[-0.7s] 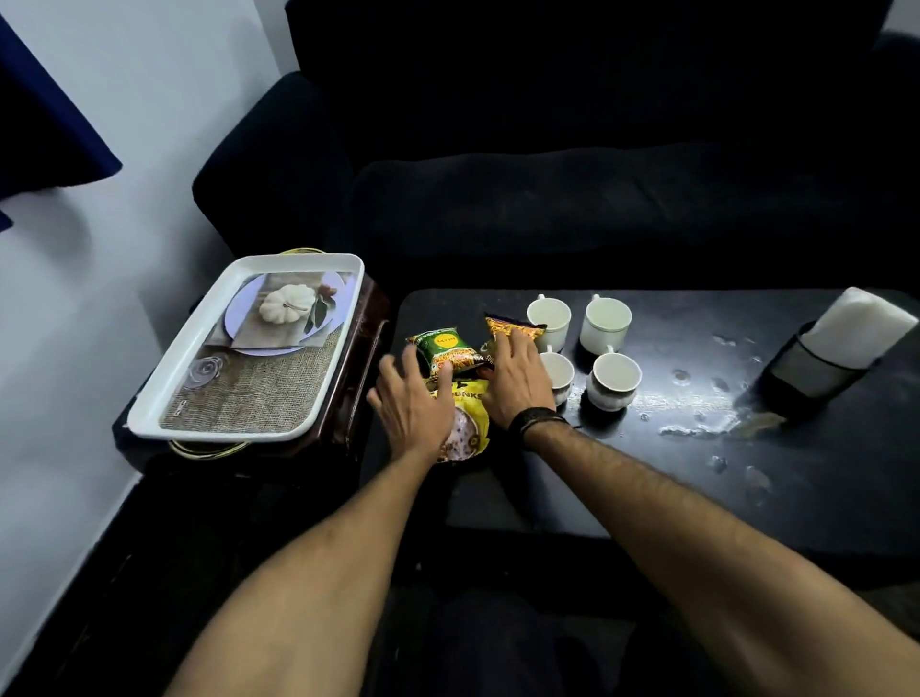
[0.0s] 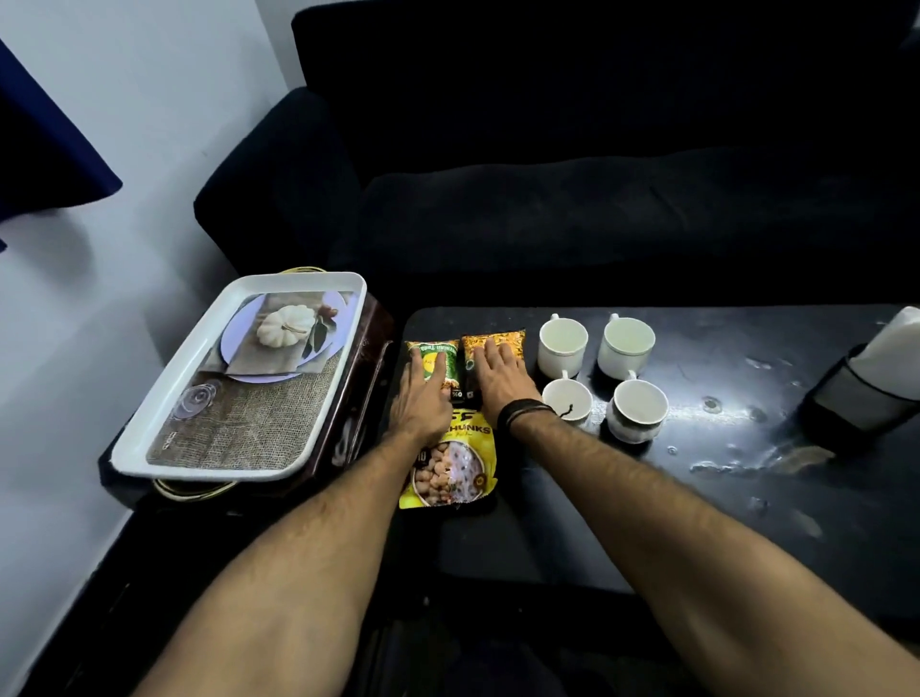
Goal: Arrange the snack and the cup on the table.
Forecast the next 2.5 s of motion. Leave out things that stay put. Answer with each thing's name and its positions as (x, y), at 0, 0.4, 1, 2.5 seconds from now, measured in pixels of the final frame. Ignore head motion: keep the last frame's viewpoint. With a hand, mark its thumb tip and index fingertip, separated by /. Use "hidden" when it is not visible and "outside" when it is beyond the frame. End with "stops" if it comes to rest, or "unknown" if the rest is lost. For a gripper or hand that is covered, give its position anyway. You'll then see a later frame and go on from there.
green snack packet: (434, 365) (440, 345) stops
orange and brown snack packet: (494, 359) (502, 341) stops
yellow soya chunks packet: (451, 460) (451, 460) (452, 459) (485, 431)
left hand: (443, 389)/(438, 345) (450, 366)/(443, 327) (436, 384)/(432, 341) (457, 429)/(439, 395)
right hand: (488, 387)/(482, 340) (477, 378)/(491, 327) (460, 394)/(461, 360) (471, 435)/(474, 385)

